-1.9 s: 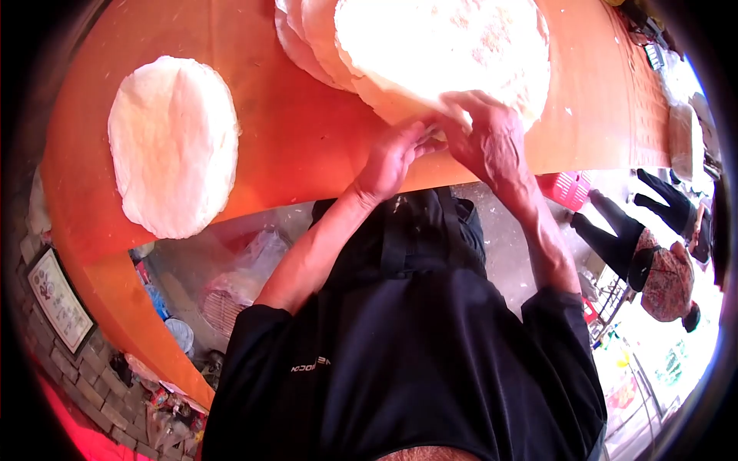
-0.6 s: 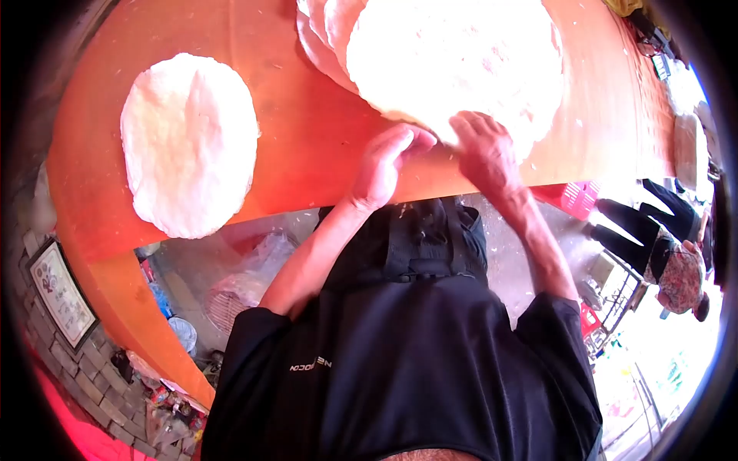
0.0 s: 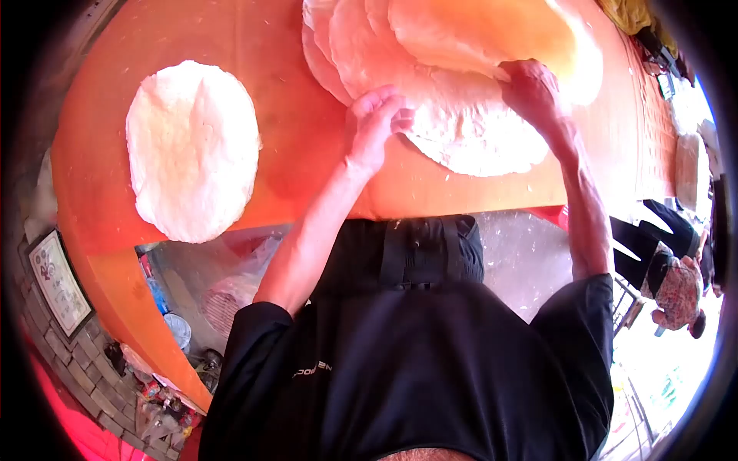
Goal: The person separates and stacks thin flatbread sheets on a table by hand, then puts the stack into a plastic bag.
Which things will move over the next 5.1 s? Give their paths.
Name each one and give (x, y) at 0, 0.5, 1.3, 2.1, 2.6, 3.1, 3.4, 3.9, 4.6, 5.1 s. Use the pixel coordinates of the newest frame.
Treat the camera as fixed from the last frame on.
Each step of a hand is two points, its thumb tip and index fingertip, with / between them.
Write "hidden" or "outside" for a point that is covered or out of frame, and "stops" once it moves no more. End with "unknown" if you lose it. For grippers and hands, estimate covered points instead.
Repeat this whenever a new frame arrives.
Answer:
bunch of thin flatbread sheets: (490, 32) (467, 7) outside (462, 26) (478, 12) (515, 2) outside (465, 19) (464, 22) (442, 47)
left hand: (396, 98)/(399, 94) (377, 39)/(379, 36) (396, 21)/(408, 24) (394, 25)/(414, 28) (350, 95)/(349, 92) (381, 26)/(382, 29) (380, 23)/(380, 27) (387, 11)/(394, 16) (360, 94)/(363, 100) (377, 107)/(378, 118)
right hand: (520, 68)/(519, 67) (483, 54)/(480, 57) unknown

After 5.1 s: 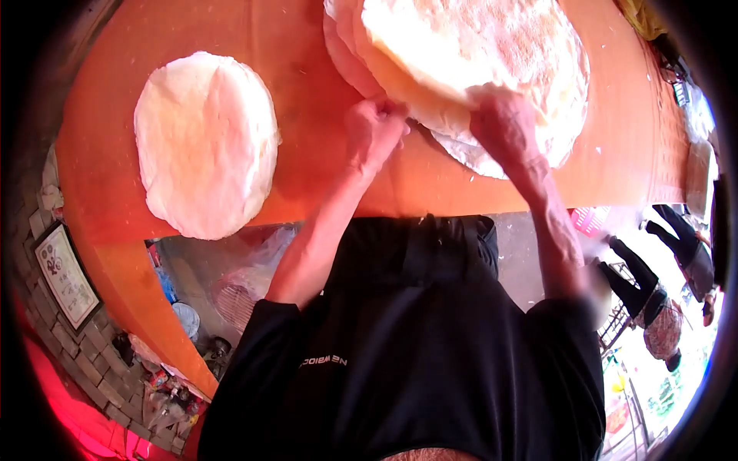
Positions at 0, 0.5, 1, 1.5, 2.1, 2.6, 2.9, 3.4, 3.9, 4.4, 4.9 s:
bunch of thin flatbread sheets: (475, 48) (474, 59) (481, 29) hidden (492, 31) (522, 22) (474, 50) (467, 67) (345, 112) (419, 96) (413, 99)
left hand: (406, 107)/(406, 118) (402, 89)/(421, 91) (444, 72)/(446, 69) (441, 68)/(434, 65) (423, 85)/(417, 89) (404, 73)/(406, 81) (388, 84)/(397, 82) (373, 79)/(402, 82) (304, 91)/(345, 70) (314, 121)/(318, 112) (318, 130)/(315, 119)
right hand: (480, 108)/(477, 107) (439, 109)/(450, 100) (492, 87)/(490, 84) (643, 38)/(645, 47) (506, 84)/(506, 82) (531, 72)/(529, 70) (456, 104)/(456, 105) (422, 121)/(433, 105) (375, 232)/(360, 223) (520, 78)/(513, 69) (520, 86)/(520, 69)

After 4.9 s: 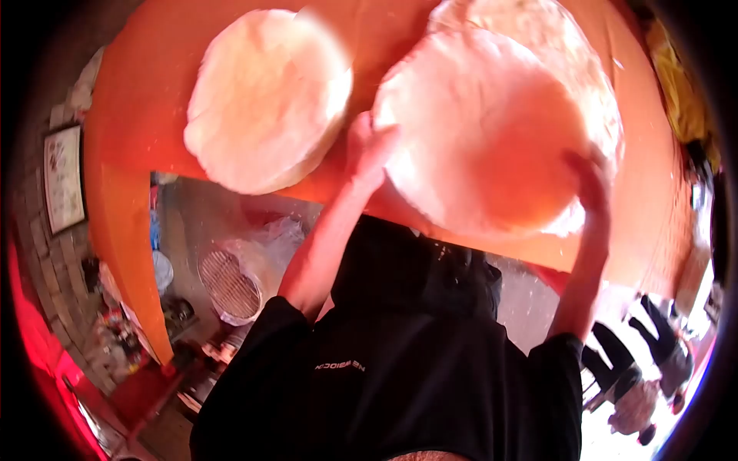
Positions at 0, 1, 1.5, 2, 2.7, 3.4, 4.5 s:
bunch of thin flatbread sheets: (482, 133) (264, 115) (269, 106) (270, 99) stops
bunch of thin flatbread sheets: (542, 52) (542, 52) (542, 52) (519, 105) (553, 83) (543, 97) (544, 102)
left hand: (396, 127)/(393, 117) (195, 154)/(199, 147) (205, 148)/(210, 144) (201, 173)/(196, 165) (462, 115)/(462, 112) (480, 101)/(489, 114) (483, 77)/(482, 77)
right hand: (570, 151)/(572, 138) (327, 61)/(354, 37) (319, 57)/(335, 48) (521, 129)/(531, 111) (562, 110)/(556, 105) (504, 113)/(507, 104) (645, 80)/(645, 75)

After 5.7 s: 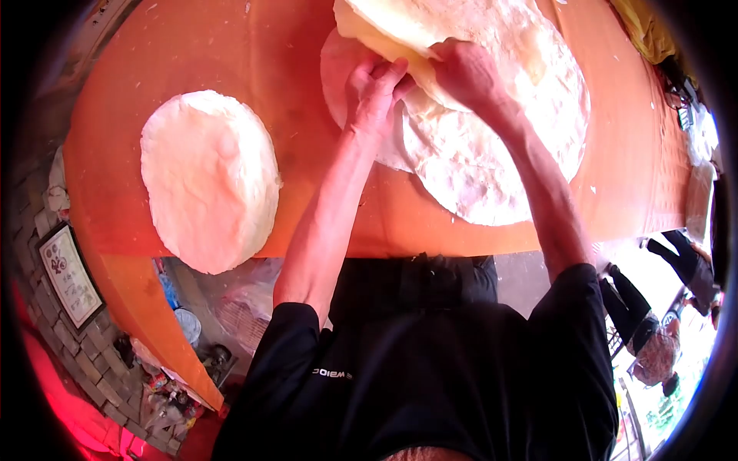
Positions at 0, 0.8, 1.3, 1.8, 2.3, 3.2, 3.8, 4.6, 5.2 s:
bunch of thin flatbread sheets: (455, 52) (459, 53) (443, 53) (592, 63) (618, 63) (429, 145) (441, 128) (509, 98) (496, 116)
left hand: (404, 58)/(400, 46) (401, 54)/(400, 45) (409, 104)/(427, 102) (375, 155)/(382, 146) (363, 163)/(369, 155) (353, 210)/(365, 201) (352, 191)/(378, 184) (451, 154)/(449, 150) (461, 139)/(469, 136)
right hand: (439, 57)/(434, 53) (419, 63)/(423, 50) (502, 47)/(501, 47) unknown

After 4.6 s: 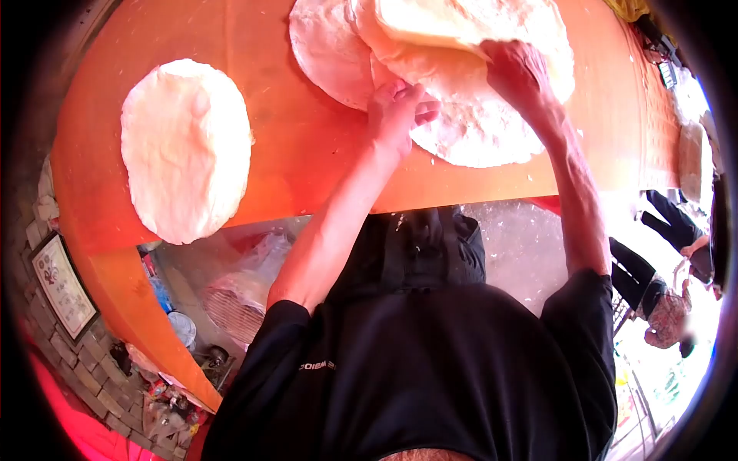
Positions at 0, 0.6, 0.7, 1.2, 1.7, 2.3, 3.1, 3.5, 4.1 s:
bunch of thin flatbread sheets: (473, 29) (462, 44) (460, 44) (475, 30) (459, 47) (578, 27) (473, 87) (562, 57) (465, 93)
left hand: (421, 86)/(420, 86) (429, 68)/(437, 66) (431, 70)/(439, 68) (409, 91)/(408, 85) (420, 73)/(423, 78) (392, 128)/(395, 126) (434, 139)/(451, 136) (426, 135)/(433, 131) (414, 142)/(424, 135)
right hand: (497, 67)/(484, 61) (459, 77)/(464, 58) (470, 73)/(473, 62) (488, 62)/(482, 61) (443, 76)/(437, 59) (555, 8)/(561, 12) (473, 153)/(465, 130) (553, 88)/(570, 95) (473, 185)/(476, 142)

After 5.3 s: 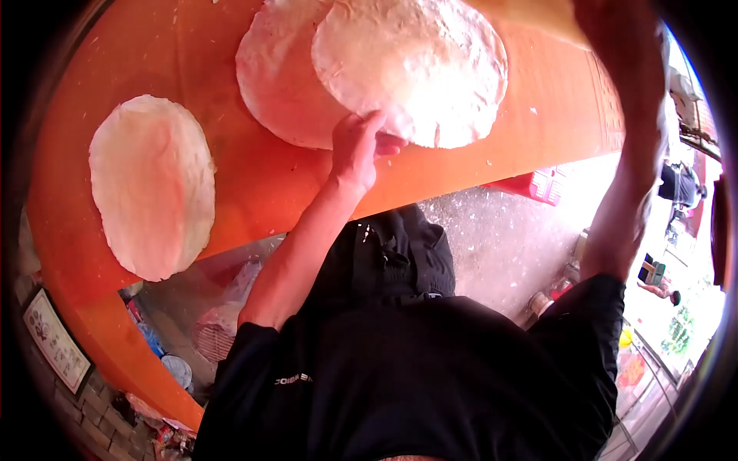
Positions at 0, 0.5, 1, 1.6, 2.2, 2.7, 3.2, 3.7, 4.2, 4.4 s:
bunch of thin flatbread sheets: (536, 17) (400, 74) (389, 87) (430, 40) outside (330, 110) (328, 113) (244, 161) (327, 109) (329, 110)
left hand: (381, 111)/(390, 118) (374, 143)/(383, 147) (350, 147)/(365, 138) (290, 143)/(294, 144) (345, 184)/(356, 183) (299, 172)/(312, 159) (278, 175)/(305, 155) (208, 179)/(231, 140) (240, 155)/(243, 143) (253, 149)/(248, 148)
right hand: outside (407, 138)/(407, 132) (379, 170)/(375, 142) (462, 78)/(443, 62) outside (357, 176)/(353, 172) (333, 181)/(330, 160) (297, 228)/(294, 185) (412, 67)/(415, 52) (417, 66)/(413, 51)

